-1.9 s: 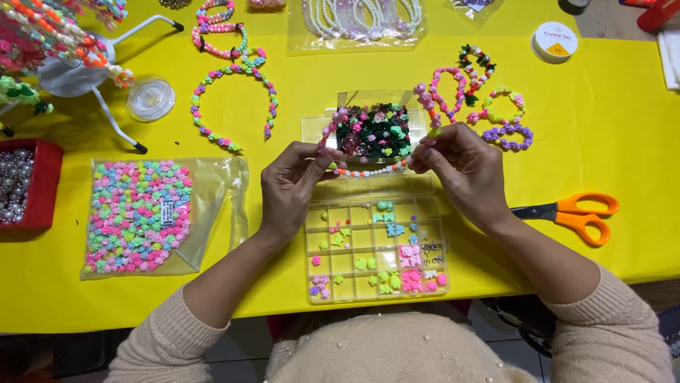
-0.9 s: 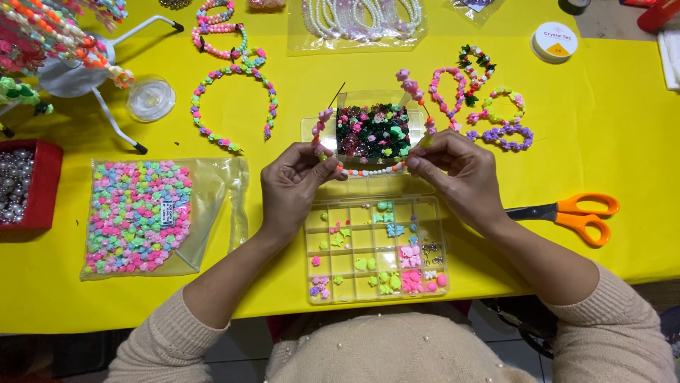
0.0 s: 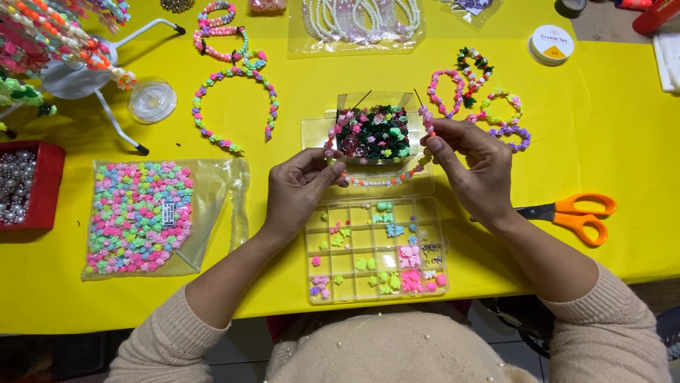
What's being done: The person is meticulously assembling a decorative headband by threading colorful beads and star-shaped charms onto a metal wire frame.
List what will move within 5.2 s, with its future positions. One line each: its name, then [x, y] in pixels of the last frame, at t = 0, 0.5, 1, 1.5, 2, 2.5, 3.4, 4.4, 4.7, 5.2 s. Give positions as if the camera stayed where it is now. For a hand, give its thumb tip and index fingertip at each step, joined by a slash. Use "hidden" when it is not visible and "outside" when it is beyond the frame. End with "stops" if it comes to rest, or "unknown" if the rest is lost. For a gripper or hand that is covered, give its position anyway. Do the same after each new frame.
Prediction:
lime green bead: hidden hidden hidden hidden [385, 113] [399, 92] [380, 103] [379, 106] [373, 111] [375, 111]
right hand: [432, 140]/[429, 122] [441, 133]/[422, 135] [392, 159]/[385, 156] [403, 125]/[392, 126] [384, 129]/[384, 117] [395, 85]/[405, 74] [386, 108]/[382, 98] [385, 110]/[382, 99] [382, 119]/[379, 106] [383, 118]/[381, 104]

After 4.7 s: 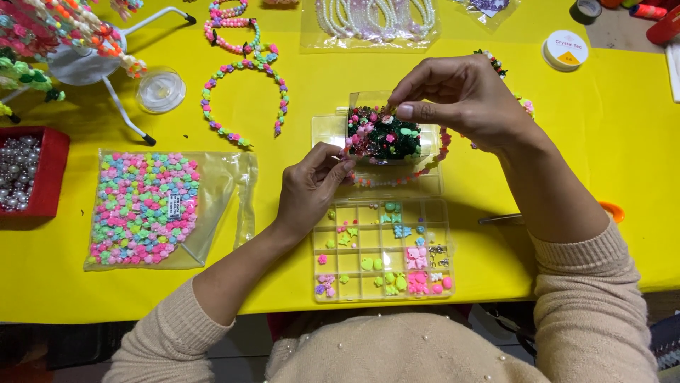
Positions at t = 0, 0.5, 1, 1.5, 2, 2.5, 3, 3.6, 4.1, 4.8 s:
lime green bead: [390, 109] [391, 109] [384, 117] [378, 122] stops
lime green bead: hidden hidden hidden hidden hidden [418, 99] [437, 101] [442, 110] [443, 117] [442, 119]
right hand: [399, 117]/[396, 104] [400, 117]/[398, 102] [388, 121]/[388, 115] [418, 105]/[414, 106] [402, 150]/[387, 143] [423, 95]/[422, 86] [445, 101]/[427, 96] [447, 105]/[432, 111] [454, 112]/[440, 121] [447, 113]/[435, 122]

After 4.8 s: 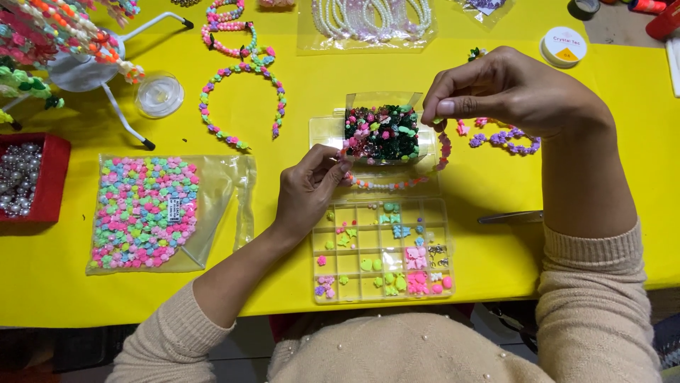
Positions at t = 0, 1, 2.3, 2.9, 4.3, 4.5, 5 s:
lime green bead: [437, 119] [428, 120] [431, 105] [431, 106] [423, 105] [420, 103] [418, 107]
right hand: [441, 113]/[430, 122] [443, 119]/[430, 120] [437, 111]/[426, 98] [440, 106]/[427, 100] [449, 151]/[442, 119] [434, 163]/[430, 131] [435, 158]/[433, 130]

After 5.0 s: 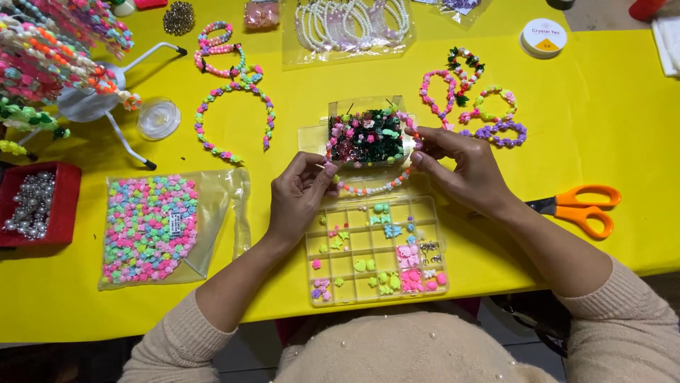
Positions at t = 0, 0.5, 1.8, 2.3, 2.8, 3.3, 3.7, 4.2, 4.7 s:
lime green bead: [394, 109] [390, 100] [388, 99] [391, 103] [389, 104] [396, 100] [412, 100] hidden hidden
left hand: [332, 170]/[331, 166] [327, 171]/[327, 167] [328, 172]/[329, 169] [327, 169]/[329, 167] [326, 168]/[327, 167] [329, 169]/[330, 169] [329, 171]/[330, 169] [333, 171]/[333, 169] [342, 180]/[337, 170]
right hand: [416, 157]/[411, 129] [411, 165]/[412, 148] [423, 144]/[422, 117] [419, 149]/[411, 141] [412, 167]/[412, 153] [422, 153]/[419, 143] [426, 153]/[426, 144] stops

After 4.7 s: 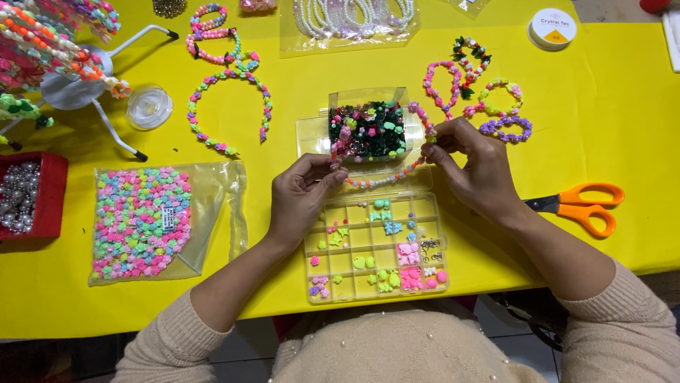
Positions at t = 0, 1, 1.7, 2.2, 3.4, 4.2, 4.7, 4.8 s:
left hand: [342, 175]/[337, 165] [334, 153]/[331, 121] [349, 154]/[356, 146] [322, 144]/[330, 140] [323, 145]/[327, 149] [327, 150]/[332, 148] [325, 147]/[331, 150] [319, 144]/[325, 146]
right hand: [431, 146]/[431, 138] [439, 153]/[434, 144] [414, 157]/[406, 128] [416, 159]/[415, 117] [422, 142]/[420, 130] [434, 130]/[432, 129] [428, 137]/[427, 135] [423, 145]/[423, 141]

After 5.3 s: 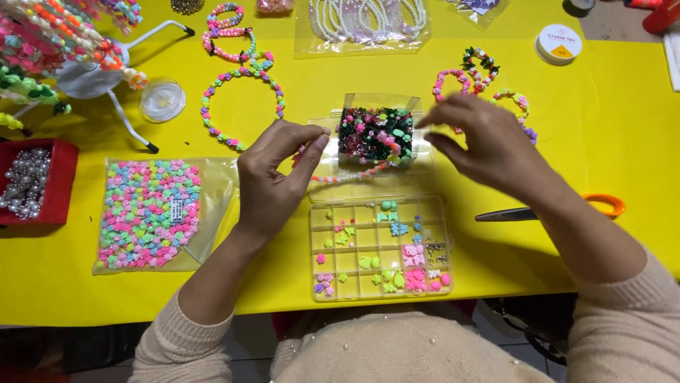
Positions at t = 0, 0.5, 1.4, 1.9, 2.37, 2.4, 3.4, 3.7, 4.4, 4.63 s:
wire headband with white, orange and pink beads: [348, 177] [333, 183] [352, 186] [354, 187] [349, 184] stops
small pink bead: hidden hidden hidden [381, 88] [369, 93] [368, 93] [371, 104] [370, 108] [367, 96] [366, 101]
left hand: [321, 139]/[330, 133] [314, 140]/[317, 132] [323, 144]/[333, 118] [316, 140]/[324, 119] [310, 140]/[314, 121] stops
right hand: [431, 136]/[422, 126] [359, 106]/[345, 109] [365, 81]/[361, 74] [386, 86]/[378, 78] [377, 92]/[370, 88] [377, 91]/[370, 87] [380, 105]/[369, 98] [379, 111]/[367, 101] [377, 97]/[363, 88] [375, 99]/[362, 91]

